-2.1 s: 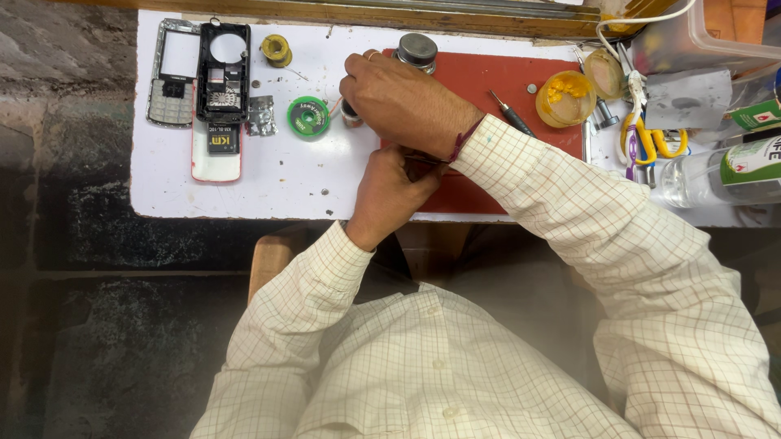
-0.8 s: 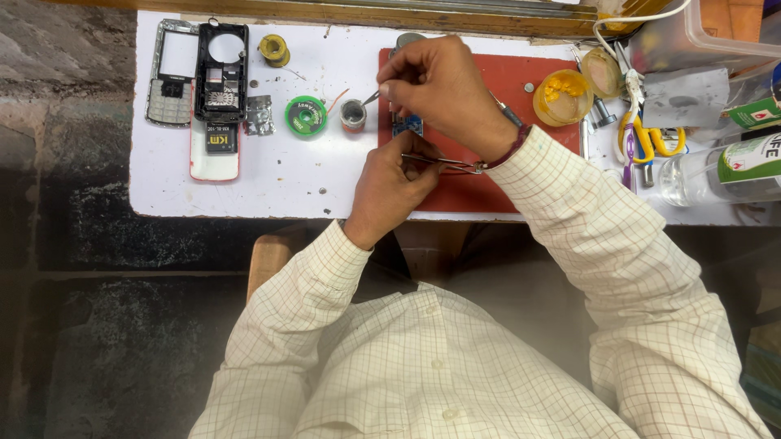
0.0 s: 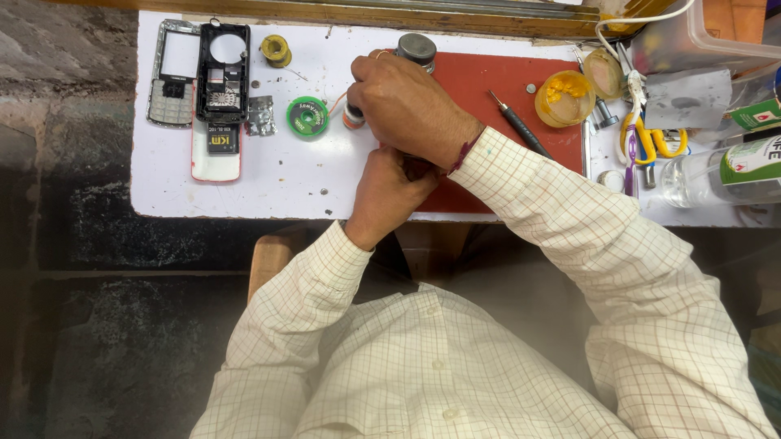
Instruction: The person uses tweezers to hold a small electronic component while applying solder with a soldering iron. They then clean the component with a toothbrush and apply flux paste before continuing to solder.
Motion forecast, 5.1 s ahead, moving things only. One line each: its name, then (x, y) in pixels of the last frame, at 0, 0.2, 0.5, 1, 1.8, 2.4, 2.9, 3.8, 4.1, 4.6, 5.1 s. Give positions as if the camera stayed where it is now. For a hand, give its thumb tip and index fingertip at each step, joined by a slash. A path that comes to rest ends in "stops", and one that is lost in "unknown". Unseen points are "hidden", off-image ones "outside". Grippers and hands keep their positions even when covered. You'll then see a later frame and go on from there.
small open solder paste jar: (353, 117) (353, 117) (352, 119) (348, 128) stops
thin metal scalpel blade: hidden hidden hidden (382, 99) hidden hidden hidden (369, 103) (420, 132) (496, 176) (494, 178)
right hand: (374, 104)/(372, 106) (380, 107)/(371, 103) (378, 107)/(367, 100) (398, 91)/(394, 88) (358, 123)/(354, 117) (357, 130)/(355, 122) (358, 121)/(352, 114) (385, 89)/(383, 91) (446, 104)/(439, 102) (511, 186)/(516, 179) (506, 188)/(510, 183)

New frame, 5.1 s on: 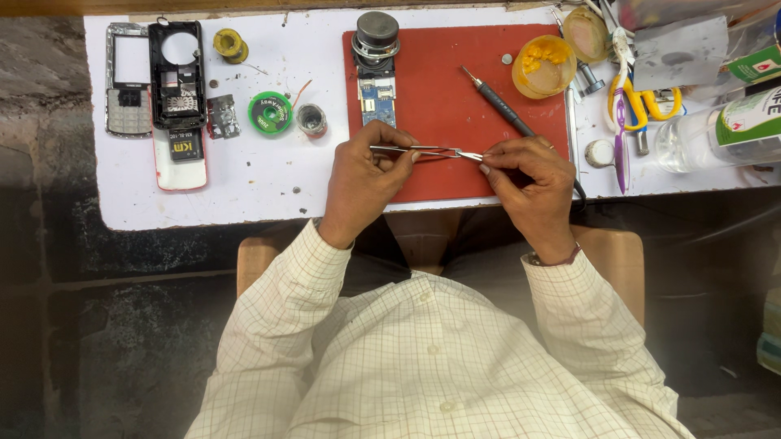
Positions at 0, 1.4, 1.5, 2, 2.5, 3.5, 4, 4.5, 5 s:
right hand: (485, 166)/(487, 161) (487, 163)/(485, 159) (487, 164)/(485, 160) (492, 163)/(489, 158) (493, 160)/(488, 154) stops

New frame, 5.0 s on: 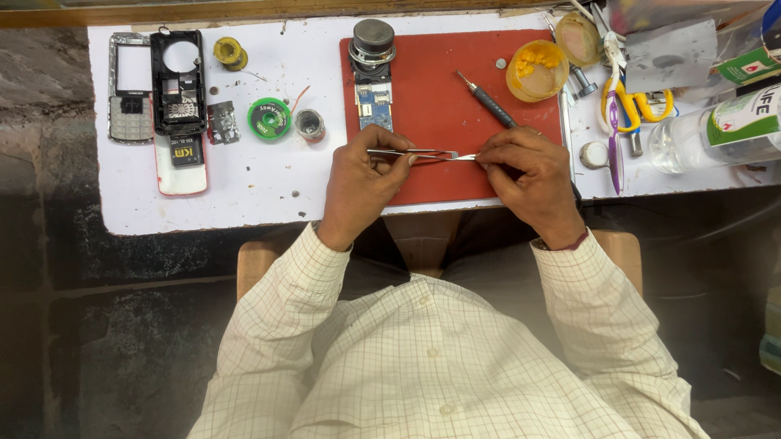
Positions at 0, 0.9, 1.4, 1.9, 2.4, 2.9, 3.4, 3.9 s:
metal tweezers: (410, 152) (411, 154) (410, 153) (411, 153) (384, 152) hidden hidden hidden
right hand: (491, 159)/(483, 155) (488, 158)/(481, 155) (490, 160)/(483, 156) (491, 157)/(486, 153) (389, 124)/(382, 115) (318, 121)/(330, 120) (313, 128)/(321, 115) (332, 122)/(323, 119)

